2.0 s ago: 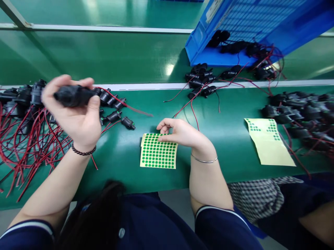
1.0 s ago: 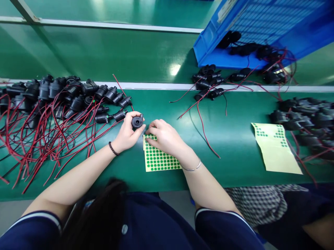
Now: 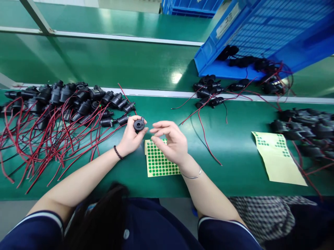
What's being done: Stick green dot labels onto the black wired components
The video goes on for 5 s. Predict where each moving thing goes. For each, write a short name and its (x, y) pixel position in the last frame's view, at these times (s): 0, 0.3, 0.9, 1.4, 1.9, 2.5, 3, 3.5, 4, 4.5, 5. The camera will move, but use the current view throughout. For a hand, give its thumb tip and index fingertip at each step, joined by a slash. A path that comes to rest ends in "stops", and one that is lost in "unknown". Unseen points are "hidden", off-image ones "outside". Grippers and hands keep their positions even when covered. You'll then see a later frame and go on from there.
black wired component: (139, 125) (136, 125) (138, 129) (138, 129) (143, 132) (144, 133) (144, 133) (144, 132) (143, 134) (144, 136) (147, 137)
left hand: (147, 128)/(142, 121) (148, 129)/(140, 122) (149, 131)/(142, 127) (150, 132)/(143, 127) (147, 134)/(147, 128) (148, 134)/(148, 129) (148, 134)/(149, 130) (147, 134)/(148, 127) (145, 132)/(145, 128) (145, 132)/(147, 131) (145, 132)/(149, 132)
right hand: (153, 138)/(154, 138) (155, 131)/(155, 131) (153, 132)/(153, 129) (152, 130)/(153, 133) (149, 136)/(153, 138) (150, 136)/(153, 138) (149, 137)/(153, 133) (150, 134)/(153, 130) (153, 135)/(150, 137) (153, 136)/(150, 140) (154, 136)/(151, 140)

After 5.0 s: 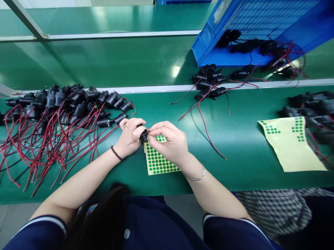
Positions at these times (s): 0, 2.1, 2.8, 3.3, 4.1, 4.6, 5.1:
black wired component: (144, 135) (93, 106) (116, 108) hidden hidden hidden hidden
black wired component: hidden hidden hidden (165, 91) (139, 120) (140, 121) (140, 125)
green dot sticker: hidden hidden hidden hidden hidden (151, 138) (146, 126)
left hand: (142, 130)/(146, 130) (101, 116)/(96, 103) (126, 118)/(122, 108) (149, 104)/(163, 113) (146, 125)/(143, 111) (146, 127)/(142, 113) (144, 127)/(142, 119)
right hand: (151, 134)/(148, 138) (235, 93)/(226, 95) (211, 85)/(213, 87) (193, 76)/(202, 81) (152, 139)/(150, 138) (151, 138)/(150, 140) (145, 126)/(149, 126)

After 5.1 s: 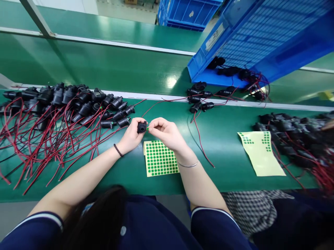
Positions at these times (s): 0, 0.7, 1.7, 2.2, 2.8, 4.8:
black wired component: (141, 127) (143, 127) (143, 128) (140, 127) (142, 130) (93, 101)
left hand: (144, 129)/(144, 122) (141, 130)/(145, 123) (145, 131)/(145, 124) (144, 128)/(141, 124) (142, 129)/(144, 128) (100, 104)/(89, 94)
right hand: (147, 128)/(151, 129) (149, 129)/(148, 130) (145, 129)/(147, 124) (149, 130)/(148, 131) (149, 131)/(145, 133) (215, 96)/(212, 96)

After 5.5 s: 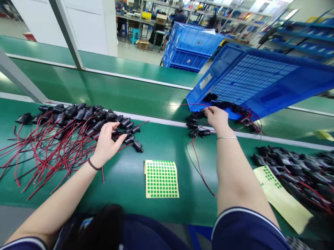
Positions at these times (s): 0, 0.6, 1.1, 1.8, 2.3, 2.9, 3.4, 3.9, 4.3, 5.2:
black wired component: (198, 115) (125, 147) (124, 156) (134, 151) (128, 154) (126, 152) (129, 159) stops
green dot sticker: hidden hidden hidden (152, 159) (138, 156) (139, 156) (134, 161) (134, 160) (135, 161) hidden
left hand: (126, 134)/(121, 125) (122, 143)/(126, 142) (126, 155)/(127, 150) (140, 162)/(136, 144) (138, 158)/(134, 148) (137, 155)/(131, 147) (135, 160)/(134, 155) stops
right hand: (205, 111)/(203, 111) (145, 161)/(136, 158) (153, 159)/(152, 157) (152, 159)/(152, 161) (139, 156)/(139, 157) (138, 156)/(139, 158) (134, 161)/(136, 163) (134, 162)/(136, 163) (134, 162)/(136, 163) (133, 163)/(135, 159)

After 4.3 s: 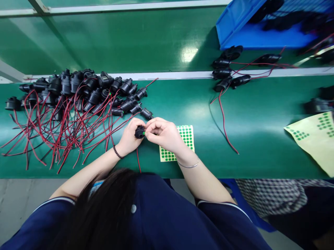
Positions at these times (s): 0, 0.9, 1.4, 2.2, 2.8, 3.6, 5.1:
black wired component: (140, 132) (140, 133) (142, 136) (142, 135) (140, 134) (140, 133) (126, 105)
left hand: (144, 131)/(145, 128) (145, 133)/(146, 128) (145, 135)/(147, 129) (145, 134)/(145, 130) (145, 134)/(142, 129) (143, 132)/(142, 128) (132, 111)/(128, 92)
right hand: (145, 134)/(146, 135) (143, 135)/(145, 130) (144, 136)/(147, 131) (149, 133)/(148, 135) (149, 133)/(147, 133) (150, 133)/(142, 135) (224, 71)/(220, 67)

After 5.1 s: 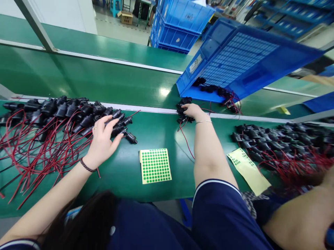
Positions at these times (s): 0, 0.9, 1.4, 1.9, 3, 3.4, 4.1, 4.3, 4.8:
black wired component: (183, 118) (135, 133) (125, 139) (130, 143) (132, 147) (133, 148) (133, 147) (133, 147) (130, 145)
left hand: (120, 134)/(119, 120) (143, 139)/(139, 128) (134, 142)/(127, 135) (137, 146)/(131, 138) (133, 147)/(137, 144) (131, 148)/(137, 144) (133, 148)/(136, 144) (133, 149)/(137, 144) (133, 148)/(133, 141)
right hand: (184, 111)/(182, 108) (148, 141)/(144, 139) (153, 151)/(151, 148) (152, 151)/(150, 153) (138, 151)/(137, 151) (138, 150)/(137, 152) (136, 150)/(135, 146) stops

